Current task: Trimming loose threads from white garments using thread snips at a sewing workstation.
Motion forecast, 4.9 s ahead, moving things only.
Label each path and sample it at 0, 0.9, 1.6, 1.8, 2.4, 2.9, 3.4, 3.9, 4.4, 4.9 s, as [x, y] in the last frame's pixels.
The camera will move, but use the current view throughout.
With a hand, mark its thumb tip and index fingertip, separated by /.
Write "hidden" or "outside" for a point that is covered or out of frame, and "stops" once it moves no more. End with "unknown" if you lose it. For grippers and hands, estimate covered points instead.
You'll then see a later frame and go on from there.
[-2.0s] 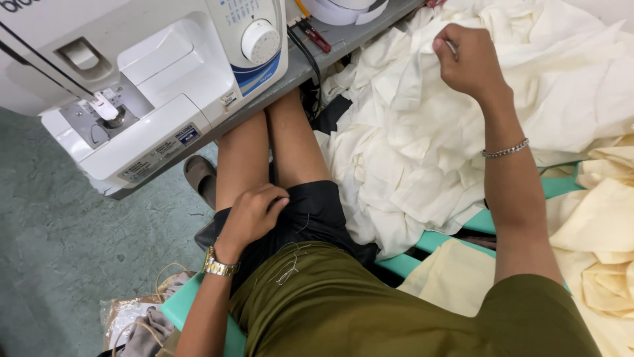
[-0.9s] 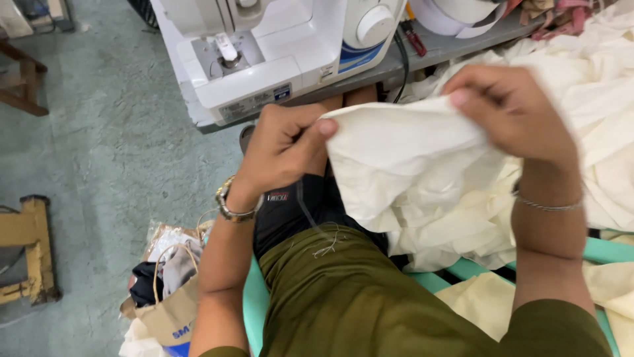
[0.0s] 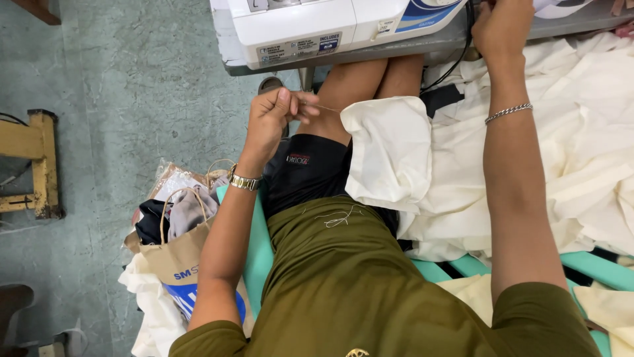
white garment with blue and yellow logo: [391, 154] [419, 163] [415, 168] [415, 169] [411, 171] [410, 170] [416, 151] [422, 161] [409, 171] [394, 187]
red-handled thread snips: [485, 8] [385, 145] [398, 162] [394, 166] [387, 170] [379, 174] [371, 163] [386, 156] [407, 172] [400, 170]
left hand: [287, 90]/[295, 115] [311, 115]/[321, 155] [321, 153]/[324, 192] [322, 154]/[324, 192] [320, 157]/[321, 195] [321, 155]/[324, 192] [208, 124]/[197, 120] [328, 188]/[328, 151] [345, 166]/[350, 185] [347, 168]/[347, 154]
right hand: [491, 2]/[488, 4] [359, 142]/[365, 132] [386, 163]/[390, 158] [381, 169]/[386, 163] [375, 172]/[380, 169] [369, 172]/[372, 171] [363, 174]/[362, 158] [373, 145]/[368, 150] [378, 166]/[387, 173] [376, 169]/[389, 184]

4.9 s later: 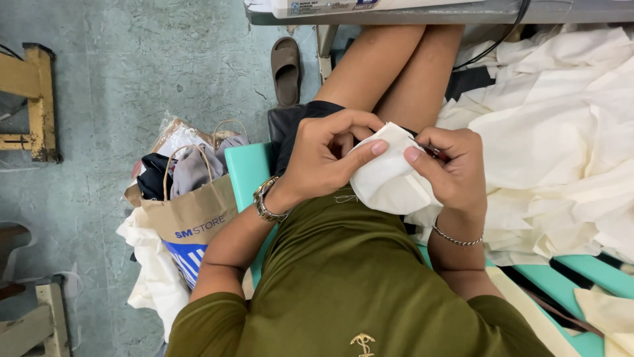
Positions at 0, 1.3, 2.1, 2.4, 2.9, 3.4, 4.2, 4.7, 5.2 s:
white garment with blue and yellow logo: [426, 169] [413, 172] [408, 172] [408, 173] [407, 173] [412, 173] [431, 169] [431, 169] [453, 165]
red-handled thread snips: [432, 152] [418, 142] [390, 136] [389, 136] [389, 139] [400, 155] [390, 156] [387, 154] [402, 151]
left hand: [380, 142]/[382, 127] [361, 125]/[365, 124] [354, 117]/[360, 123] [356, 119]/[362, 123] [355, 121]/[361, 126] [355, 121]/[356, 132] [359, 136]/[357, 147] [357, 133]/[355, 145] [306, 83]/[307, 85]
right hand: [406, 147]/[418, 165] [397, 148]/[405, 162] [377, 142]/[389, 131] [377, 139]/[386, 134] [378, 137]/[386, 132] [391, 138]/[388, 143] [379, 152]/[389, 159] [375, 150]/[382, 156] [381, 142]/[384, 139]

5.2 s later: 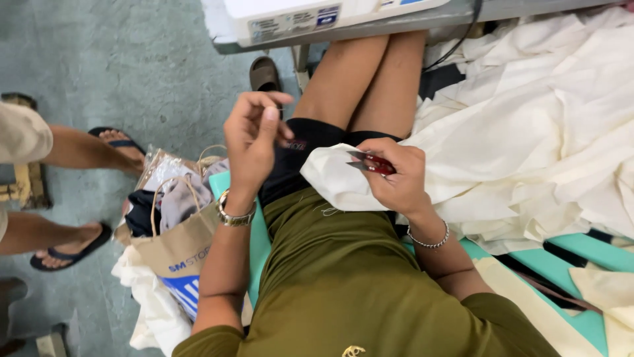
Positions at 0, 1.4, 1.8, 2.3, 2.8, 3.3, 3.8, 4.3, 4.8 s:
white garment with blue and yellow logo: [426, 169] [415, 178] [403, 178] [446, 148] [418, 137] [414, 126] [408, 125] [382, 88] [385, 105]
red-handled thread snips: [372, 163] outside stops
left hand: [274, 109]/[275, 110] [336, 150]/[339, 163] [340, 162]/[335, 168] [321, 188]/[322, 178] [230, 160]/[217, 158] [221, 136]/[210, 130] [212, 123]/[195, 127] outside outside/[121, 44]
right hand: [356, 154]/[357, 151] [385, 121]/[379, 65] [368, 111]/[365, 112] outside outside outside outside outside unknown

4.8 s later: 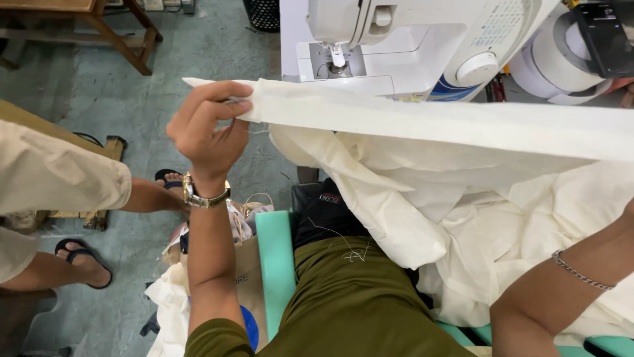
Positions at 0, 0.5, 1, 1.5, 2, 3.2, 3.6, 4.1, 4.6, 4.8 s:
white garment with blue and yellow logo: [406, 164] [399, 177] [382, 187] [370, 191] [359, 189] [355, 181] stops
red-handled thread snips: [498, 89] [498, 89] [498, 89] [517, 84] [355, 187] [323, 181] stops
left hand: [249, 86]/[247, 109] [290, 118]/[293, 118] [310, 130]/[311, 138] [306, 132]/[303, 147] [316, 140]/[318, 152] [319, 150]/[325, 162] stops

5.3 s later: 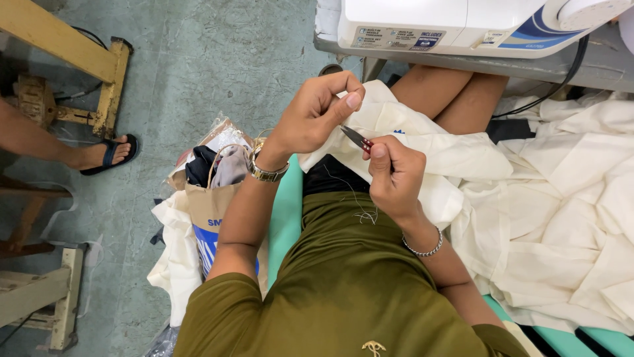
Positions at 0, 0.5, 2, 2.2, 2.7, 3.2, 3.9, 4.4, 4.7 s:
white garment with blue and yellow logo: [396, 142] [398, 143] [425, 159] [418, 160] [428, 164] [417, 170] [335, 179] [353, 164] [370, 167]
red-handled thread snips: [361, 141] [390, 138] [625, 39] stops
left hand: [359, 92]/[362, 110] [347, 86]/[355, 102] [428, 131]/[466, 110] [424, 140]/[466, 142] [393, 116]/[430, 97] [421, 133]/[424, 137] unknown
right hand: [381, 141]/[364, 162] [417, 138]/[393, 152] [439, 178]/[440, 176] [430, 215]/[443, 208] [466, 183]/[491, 204] [457, 176]/[463, 173] [404, 183]/[391, 173] [514, 206]/[516, 221] [476, 207]/[455, 205]

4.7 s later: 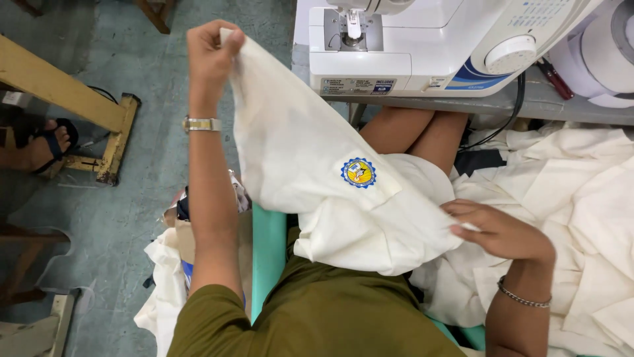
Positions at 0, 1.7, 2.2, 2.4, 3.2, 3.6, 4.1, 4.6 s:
white garment with blue and yellow logo: [347, 193] [333, 166] [337, 163] [337, 166] [335, 165] [331, 169] [328, 169] [333, 164]
red-handled thread snips: [555, 79] [555, 79] [555, 79] [555, 79] [587, 91] [382, 80] [354, 56] [508, 92]
left hand: [242, 23]/[242, 36] outside/[324, 3] [350, 80]/[333, 42] [347, 70]/[336, 36] [330, 44]/[325, 54] [326, 40]/[318, 50] [327, 35]/[314, 45] [315, 26]/[318, 28]
right hand: [448, 227]/[431, 228] [358, 141]/[357, 157] [401, 126]/[390, 125] [519, 90]/[517, 90] [592, 104]/[578, 112] [396, 84]/[384, 89] [358, 60]/[366, 66] [505, 97]/[490, 99]

